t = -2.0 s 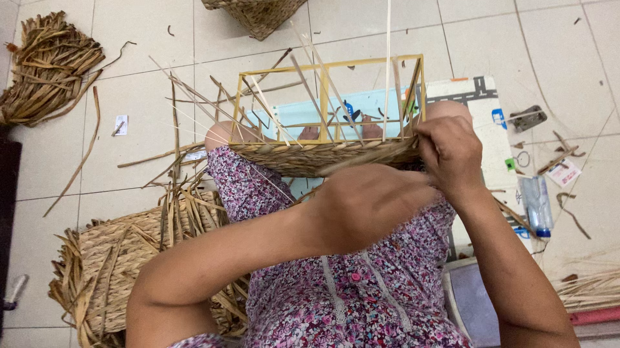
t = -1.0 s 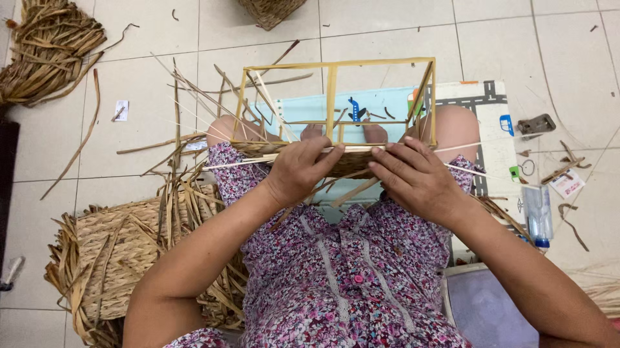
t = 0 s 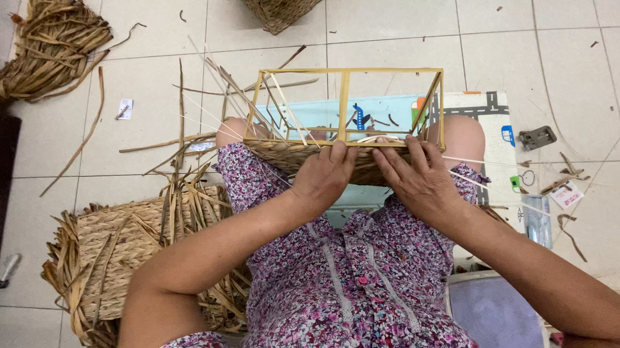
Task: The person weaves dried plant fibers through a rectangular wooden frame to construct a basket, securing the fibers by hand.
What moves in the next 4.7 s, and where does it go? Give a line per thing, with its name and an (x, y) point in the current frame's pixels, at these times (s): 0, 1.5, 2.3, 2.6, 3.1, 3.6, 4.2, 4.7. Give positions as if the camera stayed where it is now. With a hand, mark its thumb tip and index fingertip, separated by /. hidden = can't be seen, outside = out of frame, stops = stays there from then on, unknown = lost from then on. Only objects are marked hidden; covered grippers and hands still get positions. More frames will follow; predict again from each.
left hand: (341, 167)/(353, 142) (329, 190)/(331, 182) (331, 195)/(330, 187) (332, 194)/(332, 187) (334, 180)/(334, 177) (333, 172)/(333, 170) (336, 180)/(340, 171) (339, 190)/(343, 175)
right hand: (396, 177)/(378, 149) (371, 132)/(371, 132) (374, 113)/(373, 108) (388, 68)/(400, 69) (368, 139)/(362, 133) (371, 142)/(366, 138) (367, 129)/(368, 122) (366, 144)/(356, 126)

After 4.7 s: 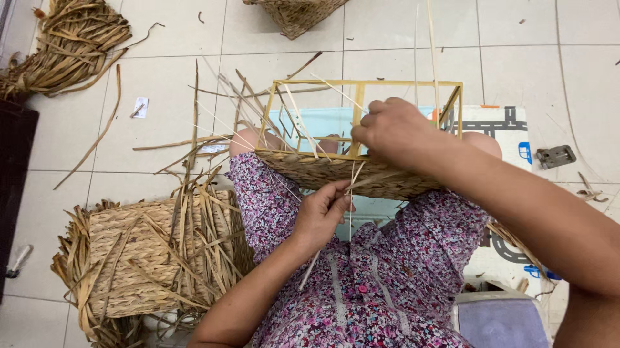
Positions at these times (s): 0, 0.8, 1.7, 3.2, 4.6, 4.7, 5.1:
partly woven rectangular basket frame: (357, 142) (357, 141) (364, 141) (367, 145) (415, 147) stops
left hand: (348, 199)/(352, 184) (352, 182)/(349, 160) (384, 169)/(387, 166) (385, 140)/(388, 137) (316, 147)/(316, 147) (302, 149)/(302, 147) (307, 160)/(324, 146)
right hand: (377, 155)/(367, 137) (368, 123)/(377, 111) (409, 183)/(416, 178) (455, 177)/(451, 169) (370, 191)/(368, 172) (370, 189)/(368, 171) (359, 201)/(350, 175)

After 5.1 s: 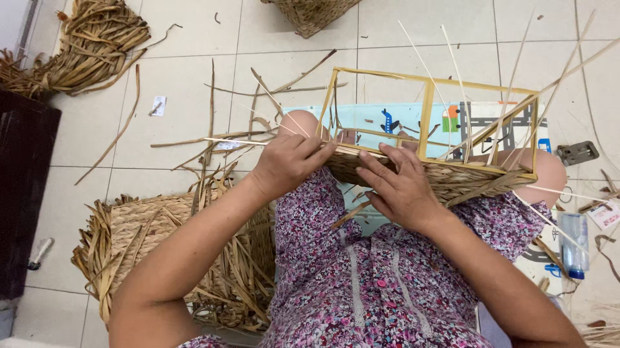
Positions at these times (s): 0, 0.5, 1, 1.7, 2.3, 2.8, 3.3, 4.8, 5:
partly woven rectangular basket frame: (426, 138) (423, 137) (419, 137) (420, 135) (417, 137) stops
left hand: (317, 154)/(334, 140) (310, 167)/(327, 147) (322, 164)/(328, 140) (321, 144)/(319, 140) (316, 162)/(316, 160) (315, 171)/(312, 164) (329, 200)/(328, 190) (341, 132)/(340, 128) (319, 112)/(318, 114)
right hand: (369, 196)/(360, 169) (379, 183)/(357, 164) (369, 161)/(356, 132) (348, 134)/(333, 120) (337, 132)/(338, 128) (336, 125)/(335, 120) (342, 66)/(352, 79) (381, 159)/(364, 158) (418, 179)/(416, 165)

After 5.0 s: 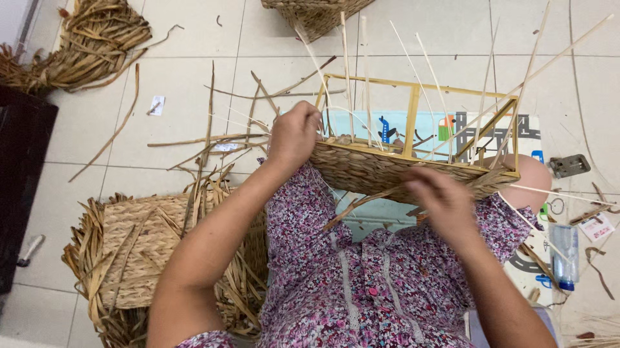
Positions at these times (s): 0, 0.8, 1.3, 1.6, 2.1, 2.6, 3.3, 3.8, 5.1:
partly woven rectangular basket frame: (413, 141) (397, 129) (370, 143) (369, 157) (376, 140) (392, 159) (406, 155) (411, 156) (423, 163)
dried plant fiber strand: hidden hidden hidden hidden hidden hidden (183, 190) (194, 209) (461, 257)
left hand: (321, 115)/(320, 117) (301, 116)/(299, 121) (274, 162)/(281, 163) (281, 177)/(280, 162) (286, 166)/(284, 145) (302, 171)/(298, 154) (179, 218)/(176, 216) (200, 237)/(196, 239) (332, 180)/(333, 171)
right hand: (416, 185)/(414, 171) (497, 131)/(497, 119) (467, 152)/(473, 134) (462, 168)/(468, 153) (483, 148)/(478, 135) (488, 166)/(483, 149) (496, 178)/(484, 174) (482, 193)/(477, 188) (405, 222)/(404, 208)

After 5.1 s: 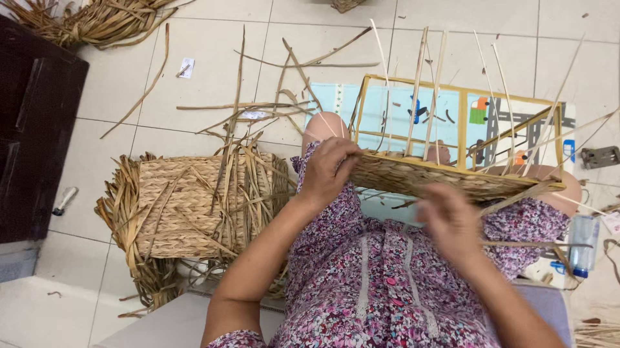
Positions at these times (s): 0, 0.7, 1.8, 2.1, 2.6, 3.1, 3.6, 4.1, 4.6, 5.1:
dried plant fiber strand: (489, 244) (469, 232) (467, 231) (357, 149) (361, 157) (372, 171) (323, 178) (351, 185) (337, 202) (369, 152)
left hand: (357, 158)/(357, 149) (363, 152)/(366, 149) (357, 135)/(352, 127) (351, 143)/(357, 145) (339, 143)/(346, 145) (355, 154)/(356, 149) (357, 152)/(364, 143) (361, 153)/(364, 150) (363, 154)/(366, 146) (361, 147)/(365, 145)
right hand: (429, 204)/(429, 189) (373, 184)/(372, 161) (369, 177)/(369, 148) (368, 169)/(361, 145) (370, 166)/(371, 149) (375, 187)/(375, 179) (358, 153)/(343, 131) (403, 190)/(399, 183) (378, 180)/(370, 170) (381, 143)/(376, 136)

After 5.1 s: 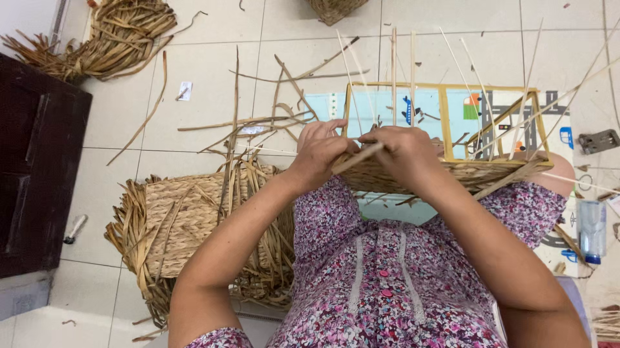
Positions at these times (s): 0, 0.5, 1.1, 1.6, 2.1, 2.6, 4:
partly woven rectangular basket frame: (443, 143) (445, 144) (453, 144) (455, 147) (449, 144) (448, 143) (442, 143)
dried plant fiber strand: (356, 159) (340, 134) (351, 128) (373, 133) (375, 190) (371, 186) (369, 141)
left hand: (350, 154)/(353, 152) (343, 153)/(348, 151) (357, 151)/(359, 147) (366, 151)/(371, 143) (365, 155)/(362, 148) (360, 154)/(359, 151) (354, 157)/(363, 152)
right hand: (367, 149)/(362, 143) (366, 147)/(369, 133) (366, 160)/(364, 157) (379, 156)/(379, 152) (373, 232)/(379, 228) (373, 220)/(377, 219) (378, 148)/(382, 134)

